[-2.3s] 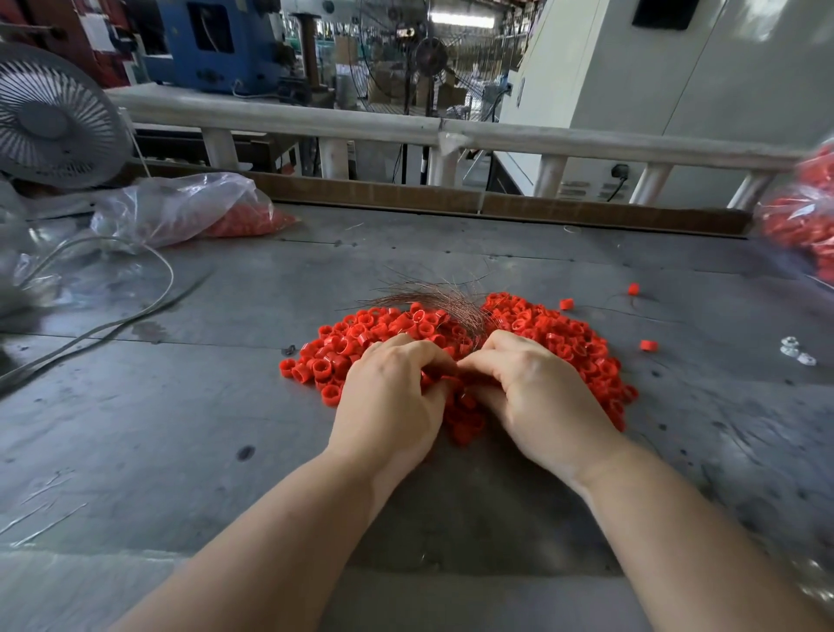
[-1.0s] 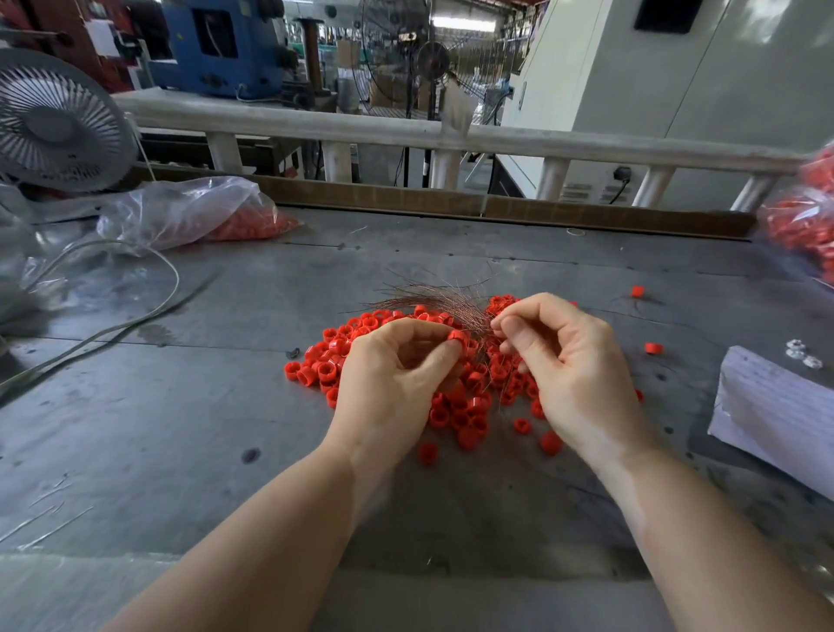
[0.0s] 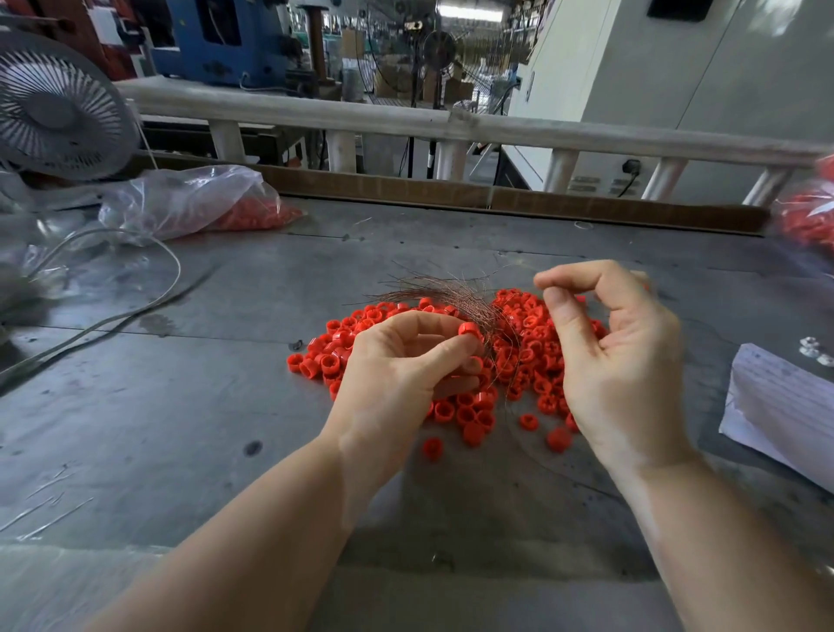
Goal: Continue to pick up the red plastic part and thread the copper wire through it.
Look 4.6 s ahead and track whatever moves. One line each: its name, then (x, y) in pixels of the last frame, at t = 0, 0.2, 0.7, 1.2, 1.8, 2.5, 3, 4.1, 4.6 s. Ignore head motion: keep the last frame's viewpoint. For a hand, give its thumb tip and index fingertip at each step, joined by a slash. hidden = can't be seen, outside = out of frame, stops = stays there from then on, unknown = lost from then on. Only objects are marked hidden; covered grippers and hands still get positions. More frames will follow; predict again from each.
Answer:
thin copper wire strand: (532, 295) (522, 292) (484, 326) (489, 328) (496, 312) (498, 314) (499, 314) (493, 325) (493, 324)
left hand: (478, 337)/(475, 335) (476, 338)/(471, 331) (481, 337)/(479, 330) (485, 341)/(489, 335) (482, 345)/(498, 312) (473, 341)/(485, 309) (474, 339)/(487, 312) (478, 348)/(492, 308) (478, 350)/(487, 315)
right hand: (548, 283)/(534, 276) (544, 288)/(525, 289) (480, 327)/(474, 329) (486, 327)/(476, 331) (509, 311)/(478, 301) (498, 316)/(497, 312) (503, 310)/(499, 307) (490, 322)/(484, 318) (492, 323)/(480, 319)

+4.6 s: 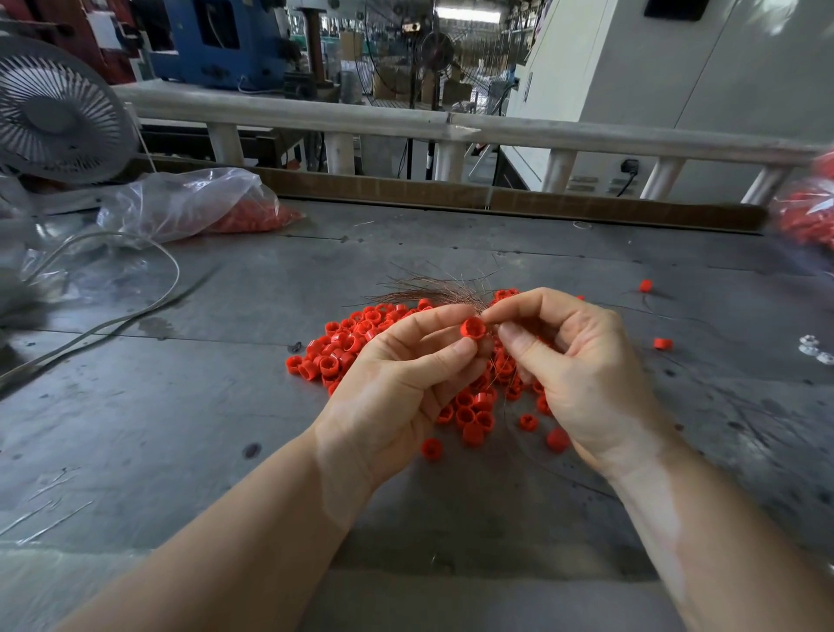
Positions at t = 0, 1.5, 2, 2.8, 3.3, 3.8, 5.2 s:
red plastic cap: (473, 328) (465, 326) (470, 314) (471, 317) (472, 315) (473, 315) (466, 302)
thin copper wire strand: (491, 324) (494, 325) (492, 294) (486, 321) (489, 320) (489, 318) (489, 309)
left hand: (476, 350)/(484, 315) (472, 345)/(477, 314) (473, 329)/(479, 302) (475, 334)/(480, 302) (468, 335)/(483, 304) (464, 325)/(483, 303) (457, 317)/(472, 284)
right hand: (491, 323)/(478, 320) (494, 319)/(492, 317) (489, 286)/(488, 288) (480, 319)/(477, 315) (481, 318)/(481, 316) (483, 316)/(483, 316) (481, 312)/(482, 307)

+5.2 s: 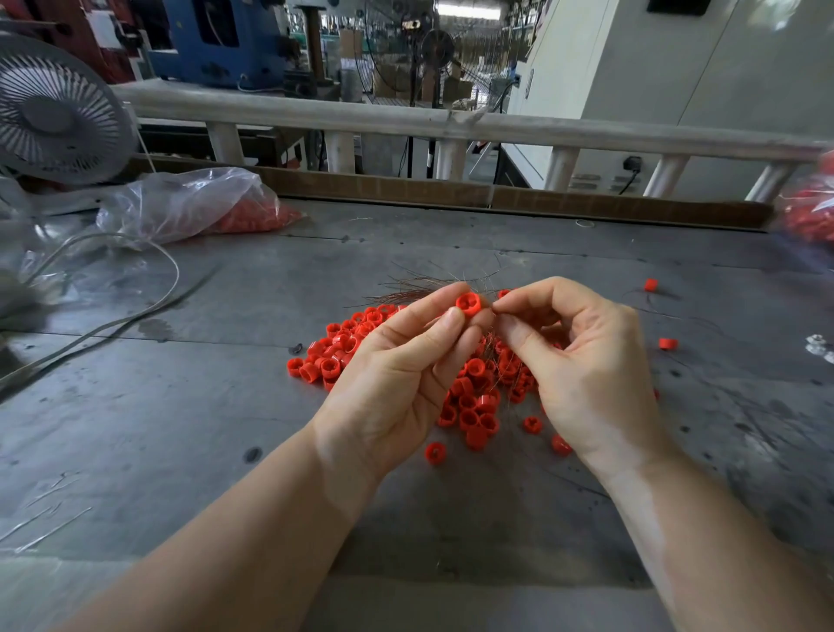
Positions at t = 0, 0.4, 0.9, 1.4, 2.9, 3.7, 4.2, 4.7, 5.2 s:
red plastic cap: (469, 304) (476, 309) (478, 310) (473, 311) (477, 325) (474, 325) stops
thin copper wire strand: (493, 310) (498, 315) (501, 317) (492, 337) (492, 351) (491, 343) (490, 340) stops
left hand: (460, 319)/(475, 285) (468, 332)/(487, 293) (472, 325)/(494, 295) (466, 320)/(480, 302) (474, 342)/(484, 315) (472, 337)/(482, 312) (469, 335)/(481, 303) stops
right hand: (484, 313)/(485, 308) (491, 313)/(488, 310) (483, 319)/(500, 307) (468, 337)/(482, 329) (475, 330)/(469, 300) (482, 325)/(479, 323) (483, 321)/(479, 321) stops

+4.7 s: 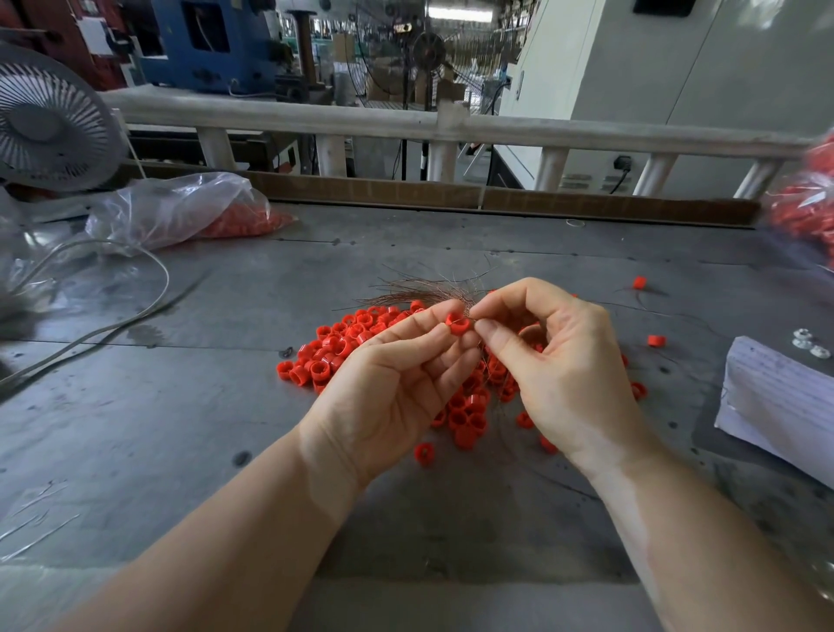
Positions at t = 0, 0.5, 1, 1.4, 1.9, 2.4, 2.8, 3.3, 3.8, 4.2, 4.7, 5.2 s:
right hand: (472, 321)/(464, 321) (472, 319)/(465, 319) (475, 315)/(470, 319) (475, 320)/(474, 324) (475, 320)/(471, 321) (484, 321)/(475, 323) (487, 320)/(477, 324) (484, 323)/(474, 324) (481, 324)/(469, 322) (472, 323)/(471, 322) (458, 332)/(475, 337) (460, 325)/(451, 301)

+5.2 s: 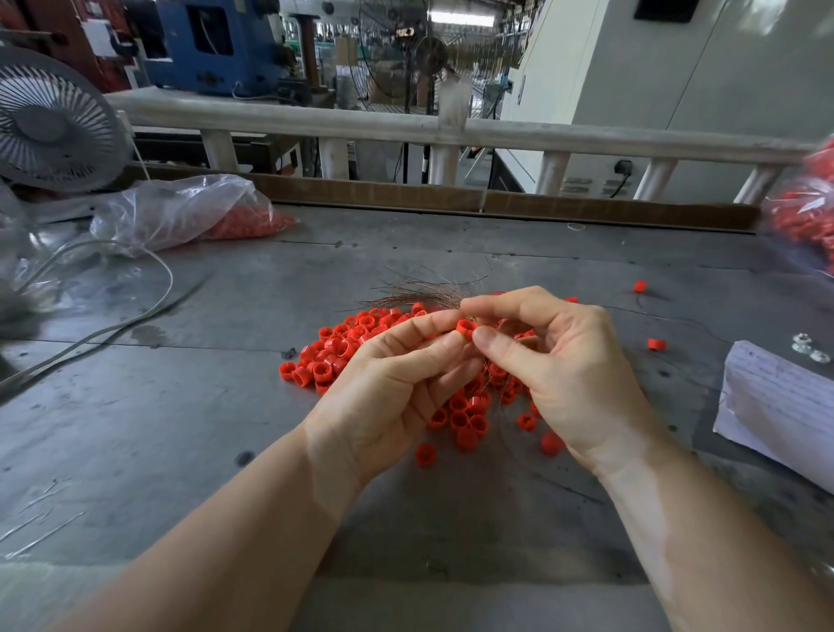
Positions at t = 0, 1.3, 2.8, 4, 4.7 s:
thin copper wire strand: (481, 331) (479, 335) (488, 351) (484, 343) (480, 336)
right hand: (462, 327)/(453, 304) (476, 327)/(469, 328) (478, 333)/(485, 344) (475, 331)/(482, 340) (474, 334)/(475, 333)

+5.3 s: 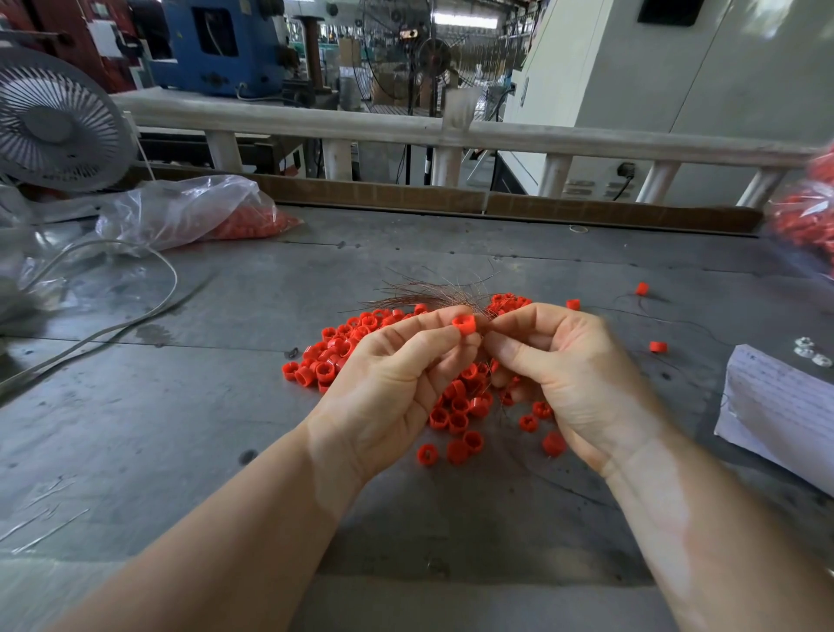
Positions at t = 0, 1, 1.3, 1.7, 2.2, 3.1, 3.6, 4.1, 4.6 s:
left hand: (460, 332)/(481, 316) (465, 330)/(475, 316) (458, 330)/(476, 311) (461, 333)/(476, 314) (463, 341)/(475, 319) (465, 345)/(480, 312) (466, 350)/(487, 320) stops

